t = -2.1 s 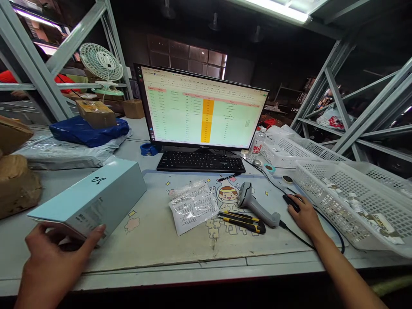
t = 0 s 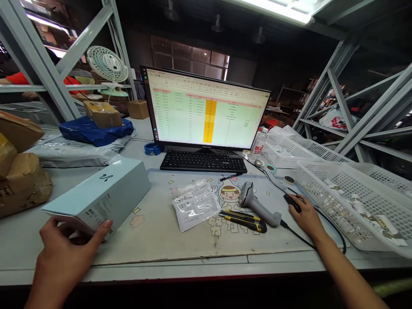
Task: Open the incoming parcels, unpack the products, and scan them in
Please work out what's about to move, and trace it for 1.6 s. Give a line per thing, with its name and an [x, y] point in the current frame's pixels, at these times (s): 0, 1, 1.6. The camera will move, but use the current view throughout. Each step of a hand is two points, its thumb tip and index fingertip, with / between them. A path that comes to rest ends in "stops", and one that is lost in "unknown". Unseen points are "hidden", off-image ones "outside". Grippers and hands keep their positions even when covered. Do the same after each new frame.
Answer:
left hand: [111, 218]/[69, 217] [150, 213]/[130, 192] [199, 206]/[199, 194]

